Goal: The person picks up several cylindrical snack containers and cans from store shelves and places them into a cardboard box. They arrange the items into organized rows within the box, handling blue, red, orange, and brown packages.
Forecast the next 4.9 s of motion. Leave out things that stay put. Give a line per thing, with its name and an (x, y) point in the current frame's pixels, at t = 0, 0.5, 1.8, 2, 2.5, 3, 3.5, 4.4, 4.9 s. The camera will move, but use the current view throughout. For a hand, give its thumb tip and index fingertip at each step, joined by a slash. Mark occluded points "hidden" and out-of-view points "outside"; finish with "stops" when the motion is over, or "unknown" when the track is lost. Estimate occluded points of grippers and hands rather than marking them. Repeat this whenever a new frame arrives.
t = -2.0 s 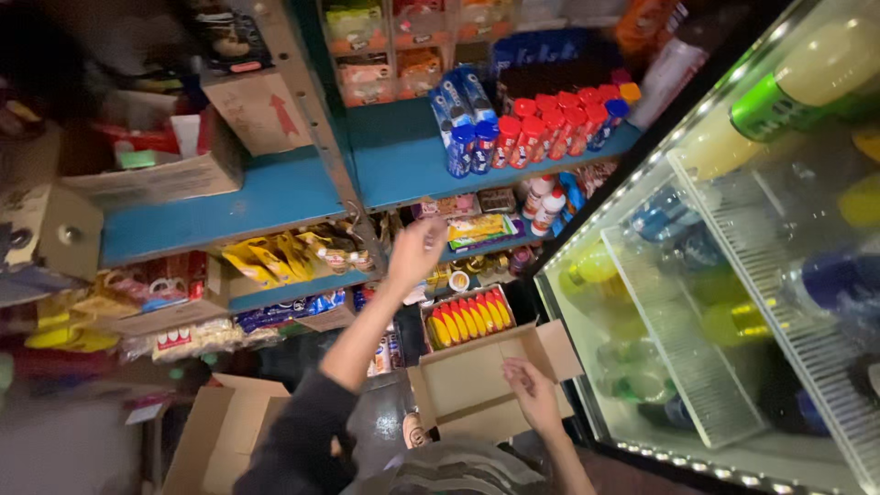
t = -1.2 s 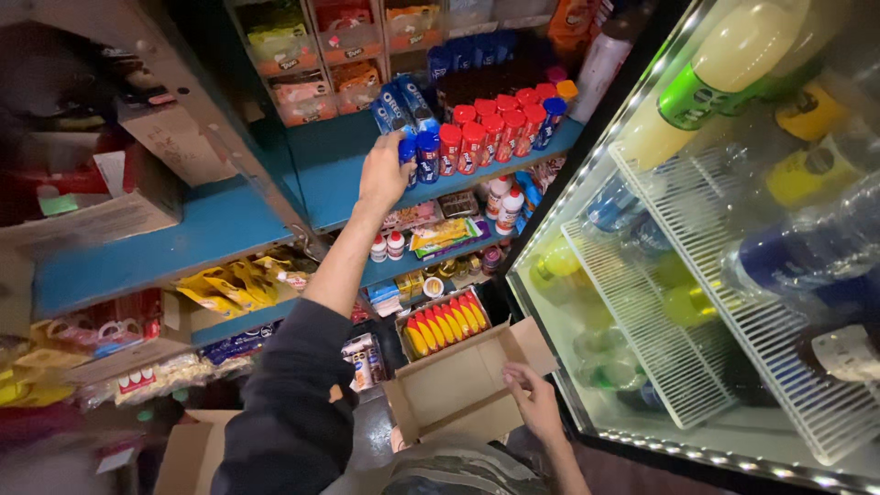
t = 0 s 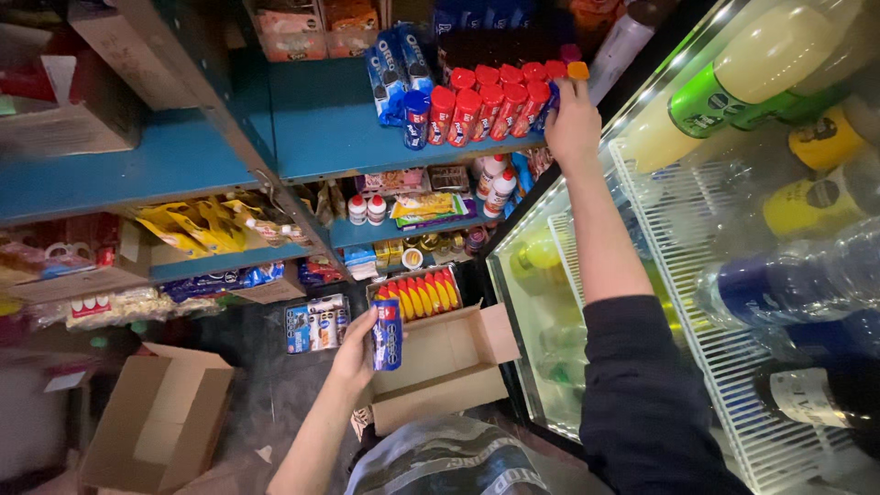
blue cylindrical cookie pack: (388, 336) (371, 344) (335, 371) (338, 395) (383, 436) (393, 439) (406, 406) (396, 386) (396, 383)
blue cylindrical cookie pack: (549, 104) (547, 114) (431, 351) (417, 367) (391, 388) (383, 389) stops
left hand: (377, 310)/(391, 308) (357, 321)/(370, 315) (330, 353)/(338, 356) (333, 378)/(341, 380) (375, 428)/(382, 422) (386, 431)/(393, 423) (395, 402)/(403, 393) (394, 437)/(398, 434) (383, 433)/(388, 430)
right hand: (555, 110)/(555, 78) (550, 102)/(561, 92) (439, 353)/(446, 352) (420, 377)/(431, 371) (391, 400)/(400, 390) (401, 383)/(393, 378) (411, 403)/(410, 393) (396, 395)/(399, 384) (399, 386)/(402, 379)

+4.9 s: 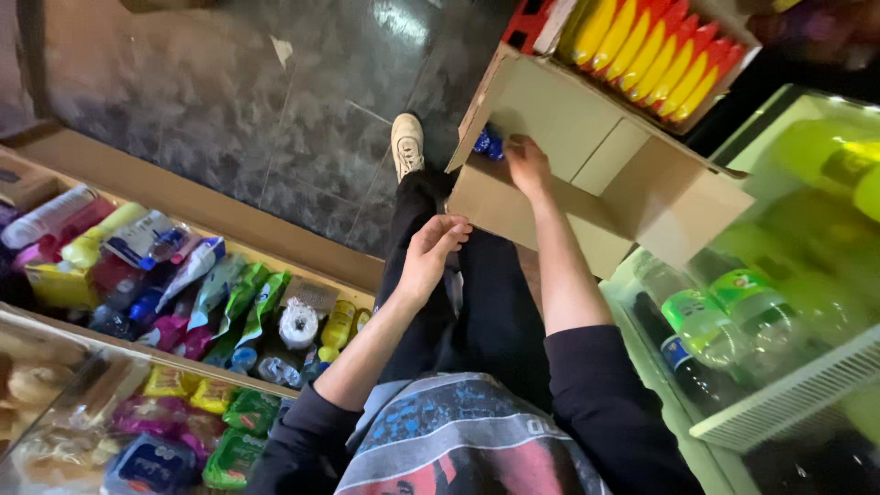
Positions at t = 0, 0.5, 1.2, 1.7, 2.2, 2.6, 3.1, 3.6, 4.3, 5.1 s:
blue cylindrical cookie pack: hidden hidden hidden hidden hidden (802, 367) (554, 312) (523, 233) (537, 169) (512, 161)
red cylindrical cookie pack: hidden hidden hidden hidden hidden hidden hidden (710, 370) (545, 313) (589, 267)
left hand: (461, 226)/(465, 221) (463, 230)/(470, 222) outside unknown
right hand: (500, 146)/(507, 137) (518, 233)/(529, 210) (712, 335)/(726, 292) (800, 366)/(802, 327) outside unknown

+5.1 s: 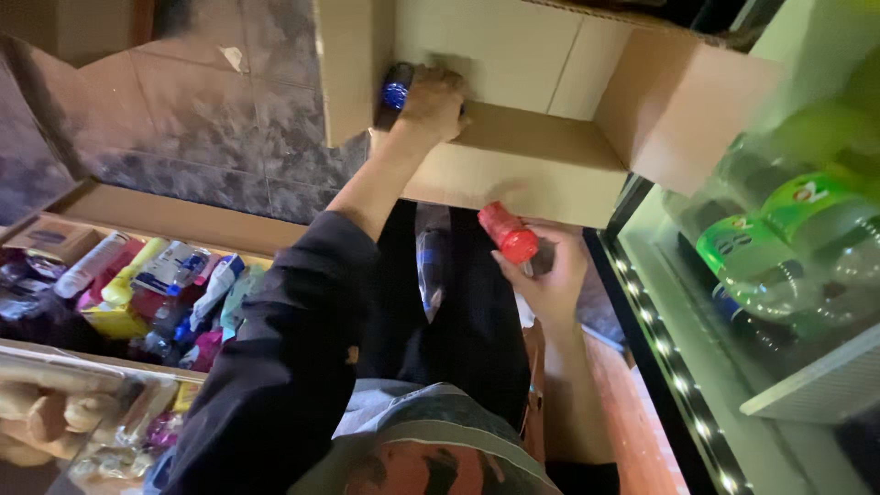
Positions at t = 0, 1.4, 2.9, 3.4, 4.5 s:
blue cylindrical cookie pack: (458, 110) hidden hidden (446, 97) (446, 97)
red cylindrical cookie pack: (507, 232) (412, 77) hidden (400, 59) (400, 59)
left hand: (472, 123)/(463, 89) (336, 237)/(334, 226) (734, 428)/(800, 334) unknown
right hand: (497, 254)/(533, 230) (421, 111)/(439, 57) unknown

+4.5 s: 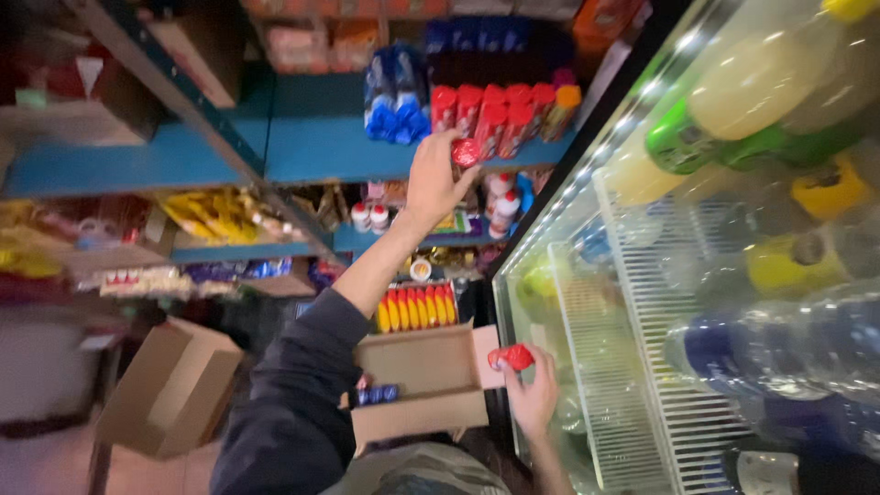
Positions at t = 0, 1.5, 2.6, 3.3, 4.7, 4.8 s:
red cylindrical cookie pack: (510, 359) (393, 394) (386, 388) stops
red cylindrical cookie pack: (465, 154) (323, 391) (393, 370) (388, 384) (385, 372) (385, 372)
left hand: (478, 167)/(459, 132) (345, 402)/(330, 388) (372, 408)/(363, 395) (358, 417)/(353, 407) (497, 139)/(489, 92) (494, 142)/(485, 97)
right hand: (504, 363)/(524, 345) (380, 395)/(386, 379) (395, 381)/(401, 363) (387, 403)/(395, 378) (489, 384)/(490, 365) (491, 384)/(493, 366)

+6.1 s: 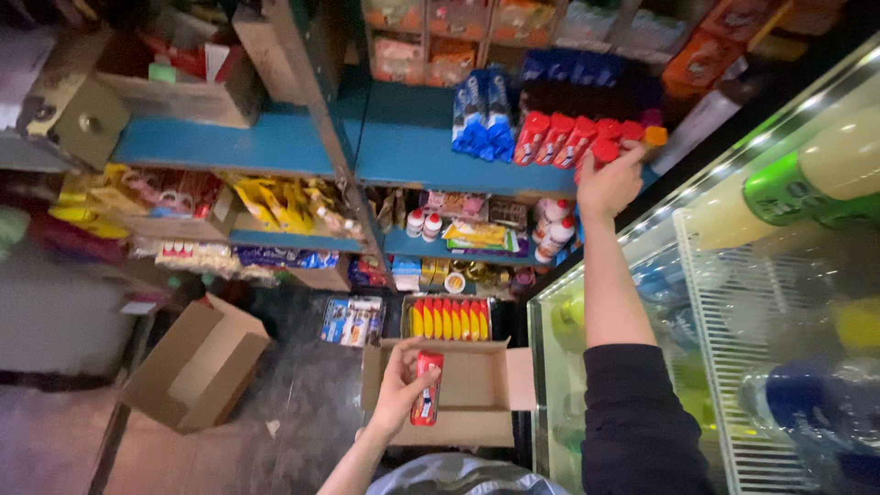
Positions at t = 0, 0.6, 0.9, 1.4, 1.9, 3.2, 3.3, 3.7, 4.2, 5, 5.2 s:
red cylindrical cookie pack: (426, 389) (394, 372) (392, 369) (395, 399) (402, 403) (456, 383) (456, 384) (458, 388) (448, 383) stops
red cylindrical cookie pack: (598, 159) (485, 342) (457, 375) (441, 387) (434, 384) stops
left hand: (439, 374)/(422, 341) (406, 363)/(388, 336) (403, 363)/(386, 339) (406, 400)/(393, 381) (414, 408)/(399, 390) (408, 418)/(402, 406) (407, 418)/(402, 407) (406, 414)/(401, 404) (407, 418)/(402, 409) (417, 416)/(420, 397) (411, 410)/(419, 390)
right hand: (589, 155)/(631, 145) (478, 342)/(507, 325) (451, 375)/(470, 360) (440, 396)/(446, 380) (432, 397)/(437, 379) (458, 386)/(469, 382) (457, 388)/(469, 387) (458, 389)/(470, 390) (452, 382)/(456, 390) (479, 413)/(492, 424) (477, 422)/(481, 414)

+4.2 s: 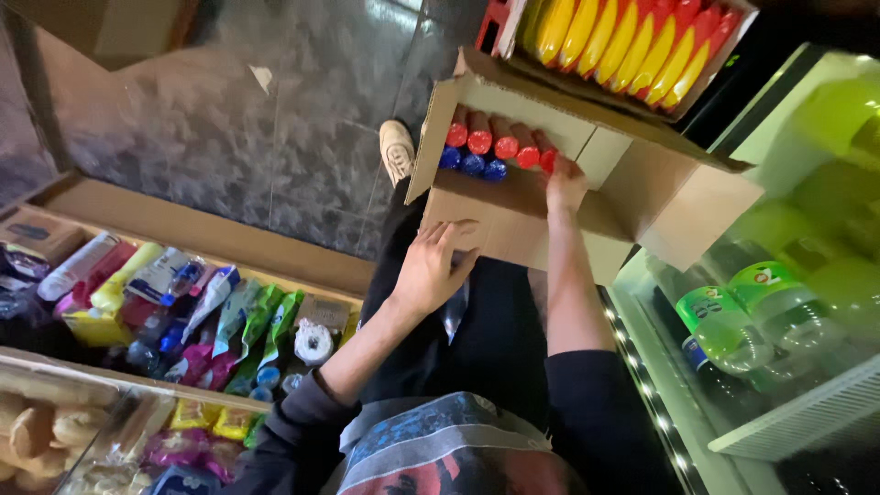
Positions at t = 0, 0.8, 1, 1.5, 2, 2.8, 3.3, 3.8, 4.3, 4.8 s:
red cylindrical cookie pack: (546, 154) (565, 193) (565, 193) (565, 193) (565, 193) (565, 193) (565, 193) (565, 193) (565, 193) hidden
orange cylindrical cookie pack: hidden hidden hidden hidden hidden hidden hidden hidden outside (758, 452)
left hand: (477, 252)/(471, 231) (513, 328)/(529, 296) (516, 362)/(549, 334) (630, 429)/(653, 386) outside/(817, 454) (705, 438)/(730, 374) outside/(807, 456) outside outside outside/(848, 390)
right hand: (552, 151)/(550, 157) (599, 286)/(610, 310) (597, 318)/(604, 296) (829, 346)/(870, 304) unknown

